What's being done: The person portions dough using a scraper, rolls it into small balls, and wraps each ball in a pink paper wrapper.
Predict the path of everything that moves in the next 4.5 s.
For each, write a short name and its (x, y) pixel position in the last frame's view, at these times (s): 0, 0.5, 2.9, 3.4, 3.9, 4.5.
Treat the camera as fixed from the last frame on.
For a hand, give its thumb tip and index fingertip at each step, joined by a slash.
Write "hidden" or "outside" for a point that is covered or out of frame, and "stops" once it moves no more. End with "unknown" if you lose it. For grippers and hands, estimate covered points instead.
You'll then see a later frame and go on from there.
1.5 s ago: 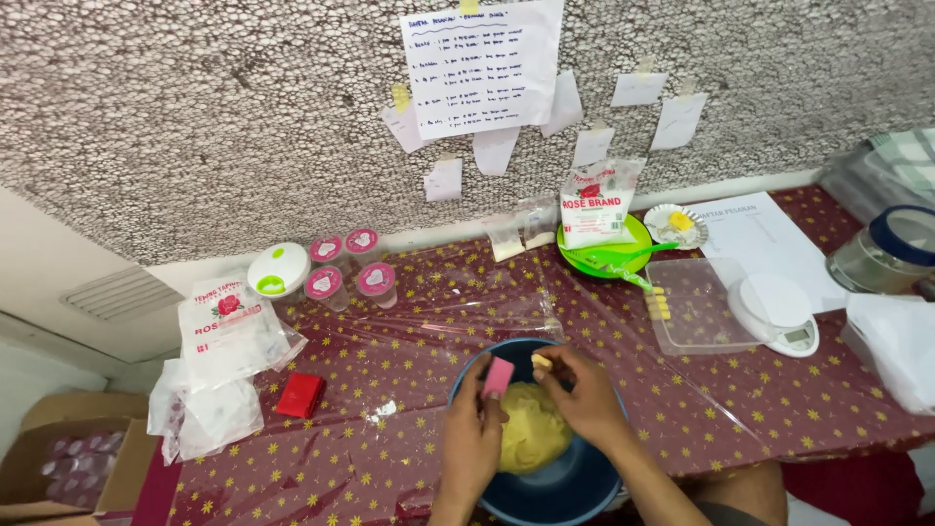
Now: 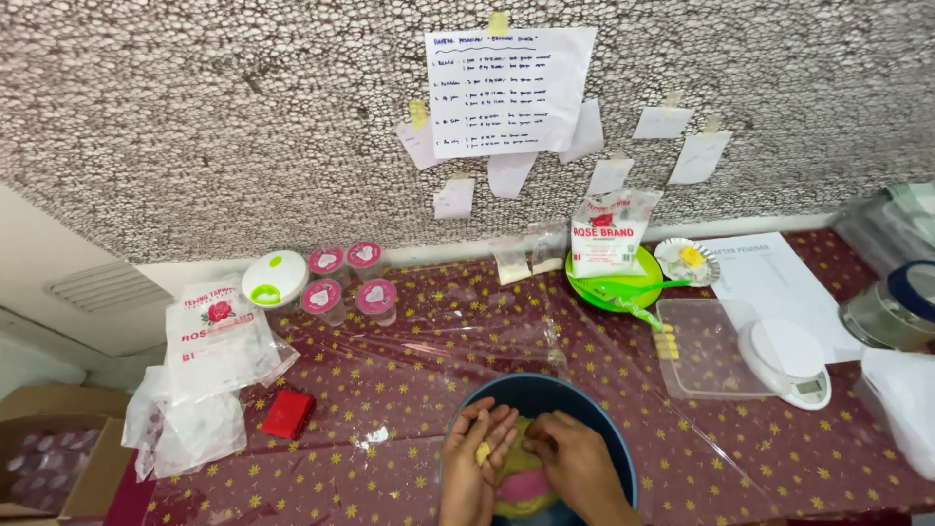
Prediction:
small piece of yellow dough: (482, 453) (491, 460) hidden hidden hidden (509, 440)
left hand: (484, 410)/(492, 401) (479, 406)/(521, 404) unknown
right hand: (530, 437)/(531, 440) (513, 464)/(495, 462) (544, 505)/(519, 409) (522, 380)/(515, 363) outside/(499, 479) (520, 446)/(514, 416)

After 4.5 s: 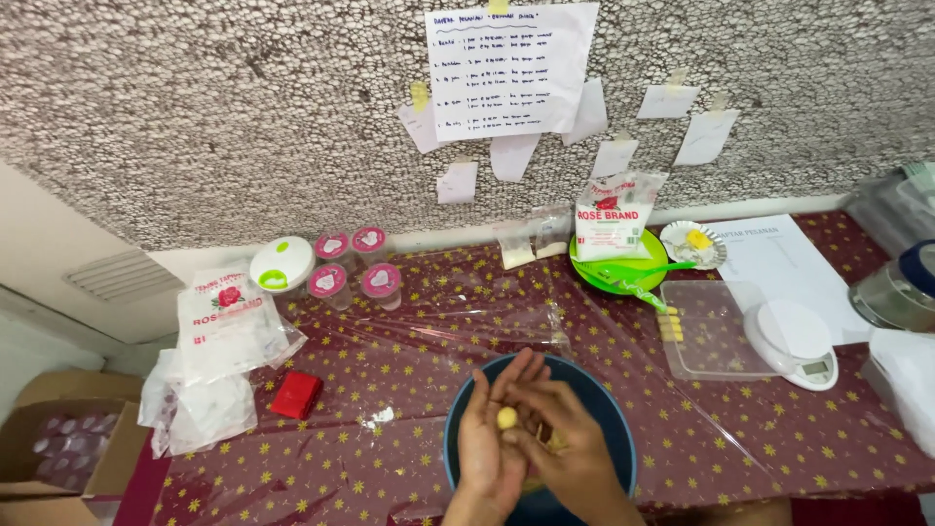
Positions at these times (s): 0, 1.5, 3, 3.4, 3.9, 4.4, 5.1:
pink ridged plastic dough tool: hidden (520, 431) (535, 385) (536, 387) (540, 413) (540, 402) (519, 415)
small piece of yellow dough: (507, 418) (561, 381) (520, 404) (520, 406) (532, 412) (527, 404) (522, 408)
left hand: (477, 373)/(528, 353) (515, 446)/(514, 431) (518, 403)/(530, 385) (523, 408)/(531, 391) (525, 409)/(535, 405) (521, 406)/(527, 401) (532, 413)/(532, 399)
right hand: (517, 423)/(512, 394) (553, 385)/(554, 368) (529, 411)/(516, 392) (531, 411)/(519, 387) (523, 419)/(515, 397) (527, 412)/(521, 389) (535, 401)/(531, 394)

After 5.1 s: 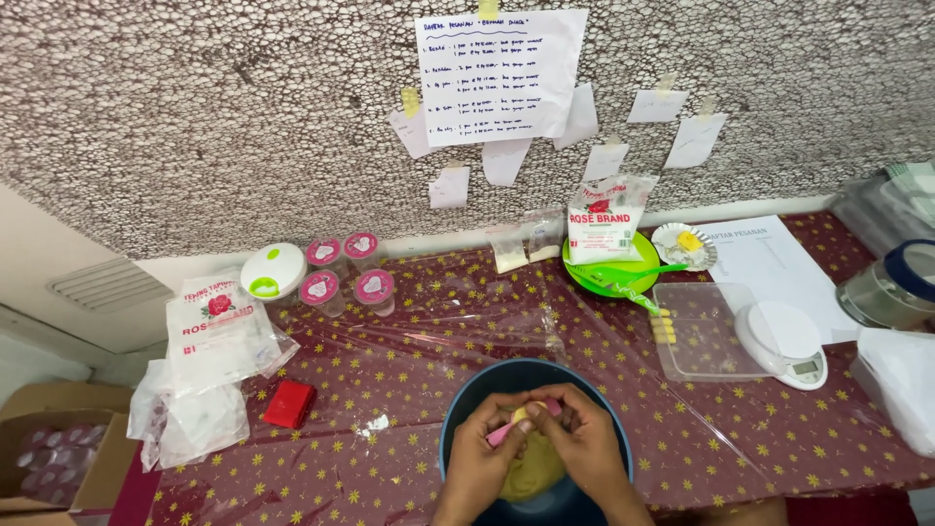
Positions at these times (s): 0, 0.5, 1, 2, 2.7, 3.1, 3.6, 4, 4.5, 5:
right hand: (533, 408)/(530, 400) (518, 432)/(524, 389) (529, 421)/(525, 384) (535, 411)/(531, 390) (536, 413)/(533, 384) (536, 415)/(530, 387) (533, 412)/(532, 410) (535, 416)/(526, 392) (534, 430)/(529, 407) (542, 416)/(532, 398)

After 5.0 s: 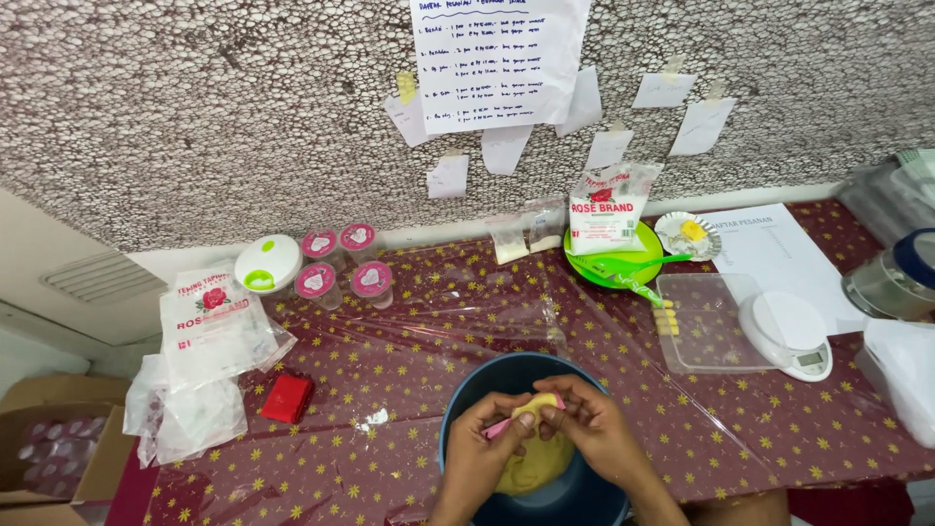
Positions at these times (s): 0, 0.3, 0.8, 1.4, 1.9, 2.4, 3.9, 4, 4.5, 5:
left hand: (532, 417)/(530, 407) (532, 416)/(528, 407) (532, 414)/(535, 410) (537, 420)/(536, 407) (532, 417)/(527, 384) (526, 415)/(530, 390) (532, 418)/(532, 409) stops
right hand: (543, 410)/(533, 392) (542, 409)/(534, 388) (541, 407)/(531, 385) (540, 403)/(536, 404) (541, 406)/(532, 382) (536, 415)/(529, 383) (545, 397)/(530, 404) (544, 397)/(533, 391) (544, 398)/(538, 409) (548, 389)/(548, 402)

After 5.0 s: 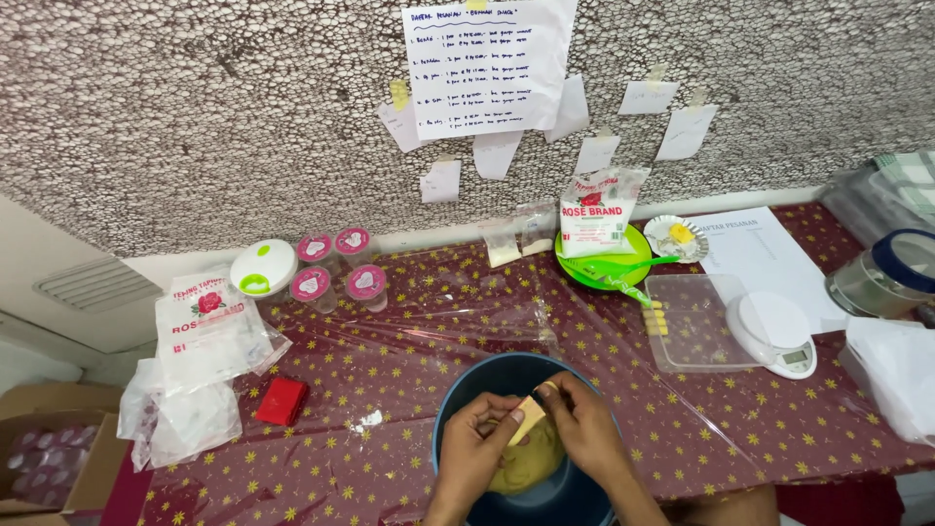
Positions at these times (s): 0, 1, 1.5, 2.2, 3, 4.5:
left hand: (520, 412)/(522, 409) (526, 424)/(525, 392) (533, 427)/(534, 396) (514, 413)/(525, 390) (510, 411)/(522, 395) (522, 420)/(529, 393)
right hand: (540, 389)/(540, 402) (533, 402)/(531, 405) (539, 395)/(542, 413) (534, 400)/(528, 399) (528, 414)/(520, 385) (538, 394)/(534, 401)

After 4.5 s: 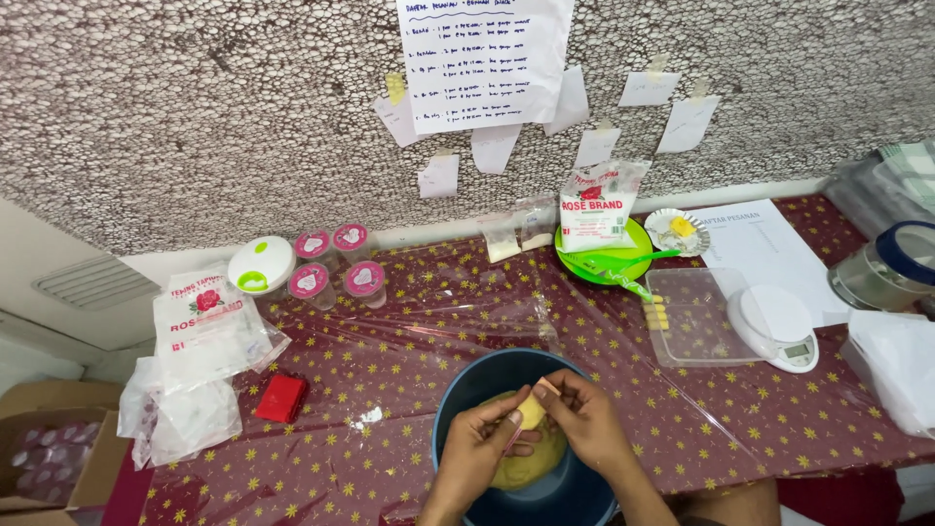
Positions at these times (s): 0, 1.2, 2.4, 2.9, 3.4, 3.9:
small piece of yellow dough: (530, 409) (532, 388) (543, 398) (545, 399) (550, 397) (553, 397)
left hand: (522, 416)/(529, 389) (521, 429)/(523, 376) (523, 434)/(534, 388) (528, 432)/(535, 388) stops
right hand: (538, 390)/(534, 397) (518, 414)/(528, 360) (516, 414)/(535, 355) (516, 418)/(540, 348) (521, 411)/(543, 349) (524, 409)/(544, 350)

